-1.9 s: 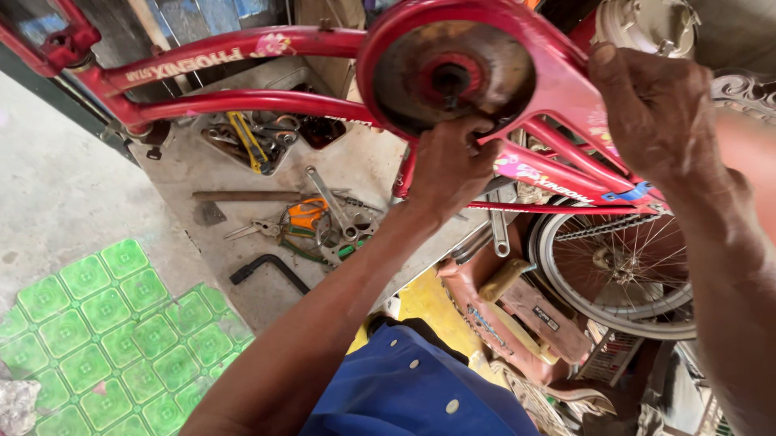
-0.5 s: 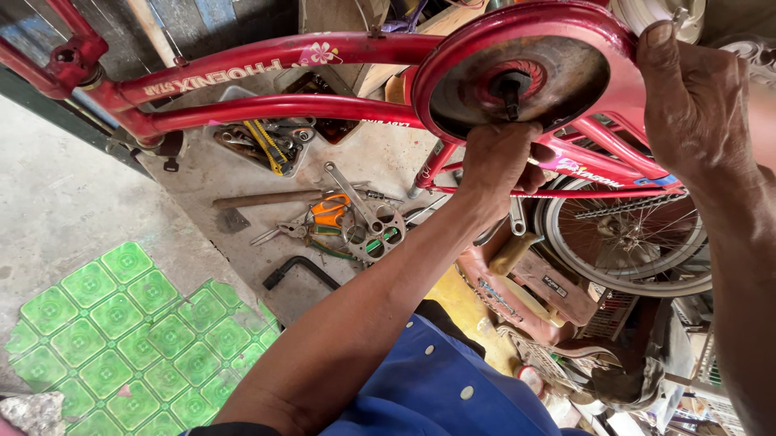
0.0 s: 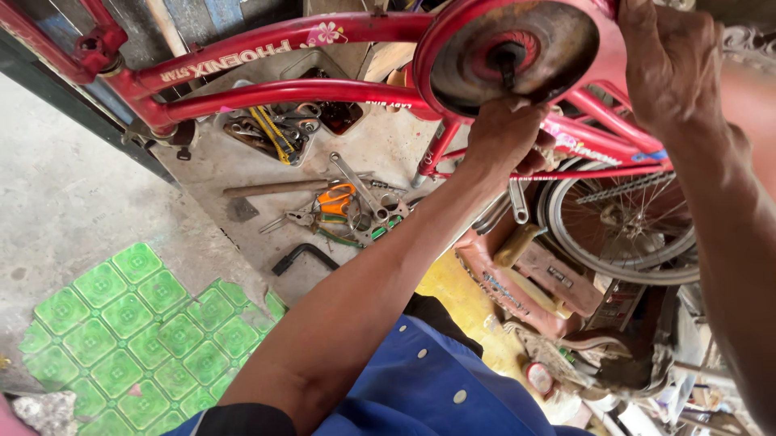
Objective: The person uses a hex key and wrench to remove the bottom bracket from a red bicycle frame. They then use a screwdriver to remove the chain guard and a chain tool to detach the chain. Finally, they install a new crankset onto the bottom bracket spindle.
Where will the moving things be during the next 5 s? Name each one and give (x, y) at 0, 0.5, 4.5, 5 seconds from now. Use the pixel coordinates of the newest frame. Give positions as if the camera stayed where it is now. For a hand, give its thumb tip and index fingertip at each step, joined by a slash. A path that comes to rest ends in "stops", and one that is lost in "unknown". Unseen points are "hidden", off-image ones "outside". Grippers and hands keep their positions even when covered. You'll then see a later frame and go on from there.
green-handled screwdriver: (390, 224) (390, 224) (390, 224) (433, 220)
left hand: (544, 105)/(543, 108) (526, 148)/(513, 126) (389, 238)/(387, 229) (419, 235)/(421, 217)
right hand: outside/(640, 53) (656, 20)/(644, 56) unknown

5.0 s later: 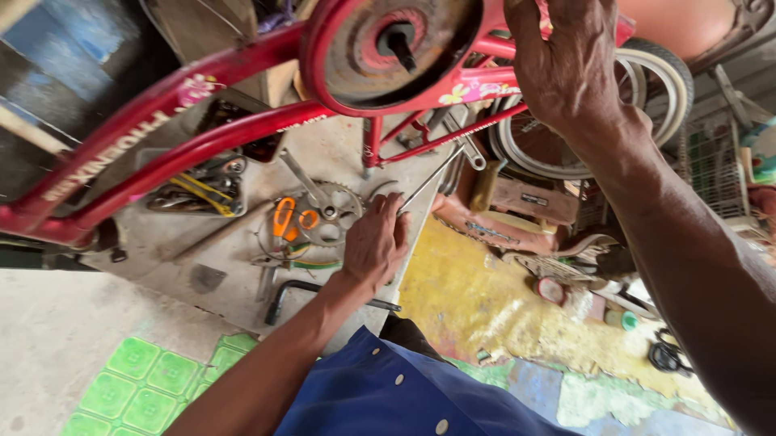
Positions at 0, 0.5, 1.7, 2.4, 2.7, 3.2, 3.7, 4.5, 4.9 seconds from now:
green-handled screwdriver: (412, 197) (377, 127) (391, 86) (380, 84) (399, 52) (434, 43) (380, 64) (444, 81) (459, 91)
left hand: (405, 216)/(399, 199) (363, 157)/(357, 149) (369, 125)/(355, 112) (350, 100)/(335, 104) (379, 65)/(352, 47) (452, 54)/(393, 19) (357, 92)/(345, 93) (448, 119)/(434, 131) (470, 125)/(461, 134)

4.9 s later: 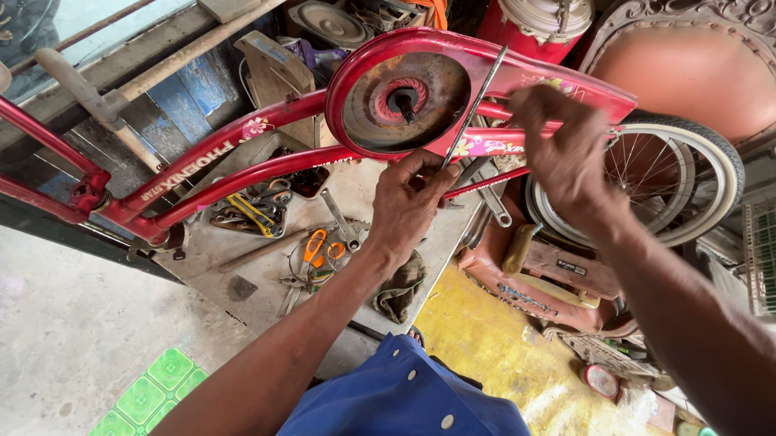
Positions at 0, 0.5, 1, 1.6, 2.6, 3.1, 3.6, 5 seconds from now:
green-handled screwdriver: (456, 143) (457, 165) (491, 172) (478, 169) (477, 177) (480, 178) (477, 179) (345, 262)
left hand: (457, 169)/(452, 177) (456, 186)/(446, 195) (477, 175)/(484, 131) (458, 174)/(465, 119) (457, 191)/(467, 119) (457, 186)/(468, 118) (453, 182)/(472, 119) (344, 283)/(340, 282)
right hand: (518, 100)/(506, 104) (495, 179)/(490, 168) (588, 163)/(566, 160) (615, 136)/(613, 132) (601, 139)/(593, 137) (605, 139)/(597, 139) (614, 130)/(596, 130) (380, 244)/(381, 247)

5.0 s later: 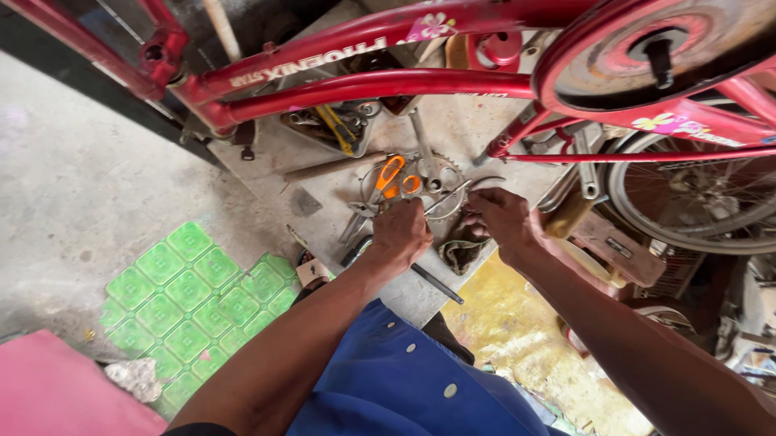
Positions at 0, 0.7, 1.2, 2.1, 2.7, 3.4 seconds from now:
green-handled screwdriver: (434, 207) (368, 198) (367, 196) (368, 210) stops
long wooden-handled tool: (349, 162) (349, 162) (349, 162) (358, 162) (347, 179) (421, 189)
thin black wire loop: (390, 185) (386, 193) (407, 198) (425, 196) (428, 193) hidden
left hand: (423, 225)/(417, 222) (366, 219)/(359, 209) (362, 207)/(356, 201) (326, 181)/(327, 162) (325, 215)/(314, 189) (388, 227)/(378, 210)
right hand: (472, 196)/(470, 197) (398, 191)/(408, 188) (431, 195)/(433, 197) (446, 195)/(445, 193) (444, 192)/(454, 182) (467, 168)/(455, 174)

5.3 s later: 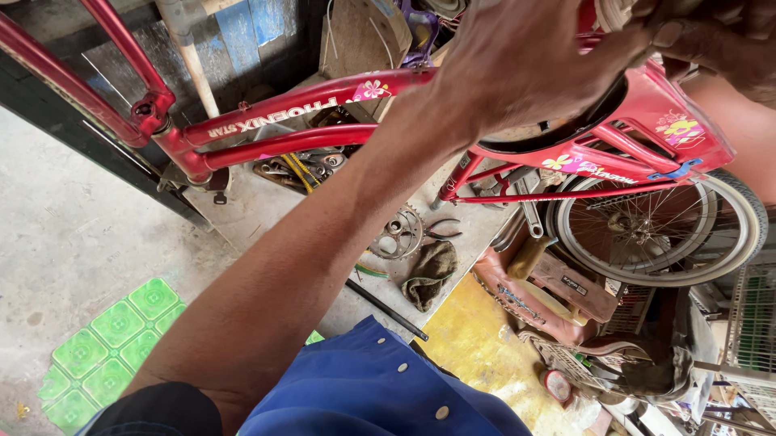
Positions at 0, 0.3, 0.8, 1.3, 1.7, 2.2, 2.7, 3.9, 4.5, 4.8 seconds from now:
long wooden-handled tool: (643, 51) (643, 37) (646, 40) (641, 44) (634, 75) (669, 52) (654, 51) (675, 51) (671, 55) (668, 56)
right hand: (660, 20)/(650, 30) (650, 24)/(641, 30) (646, 36)/(638, 34) (627, 63)/(629, 63) (672, 47)/(649, 60) (675, 41)/(665, 62) (659, 52)/(660, 63) (679, 34)/(672, 50) (665, 33)/(651, 54) (672, 41)/(659, 53)

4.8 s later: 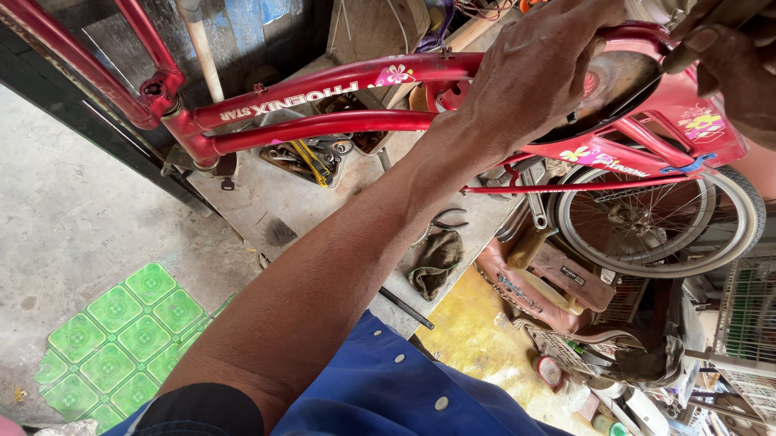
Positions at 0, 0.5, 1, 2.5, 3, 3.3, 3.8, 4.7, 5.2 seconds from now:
long wooden-handled tool: (689, 51) (673, 43) (704, 61) (724, 71) (763, 57) (703, 61) (656, 72) (679, 63) (689, 47)
left hand: (599, 35)/(618, 11) (596, 34)/(615, 12) (592, 36)/(614, 11) (564, 159)/(569, 130) (554, 170)/(557, 137) (555, 169)/(556, 138) (569, 163)/(551, 145) (561, 164)/(550, 152) (575, 152)/(561, 146)
right hand: (694, 36)/(679, 47) (674, 41)/(666, 51) (728, 36)/(698, 55) (754, 44)/(735, 67) outside/(775, 42) (712, 33)/(713, 38) (678, 53)/(668, 59) (710, 42)/(681, 64) (706, 35)/(686, 50)

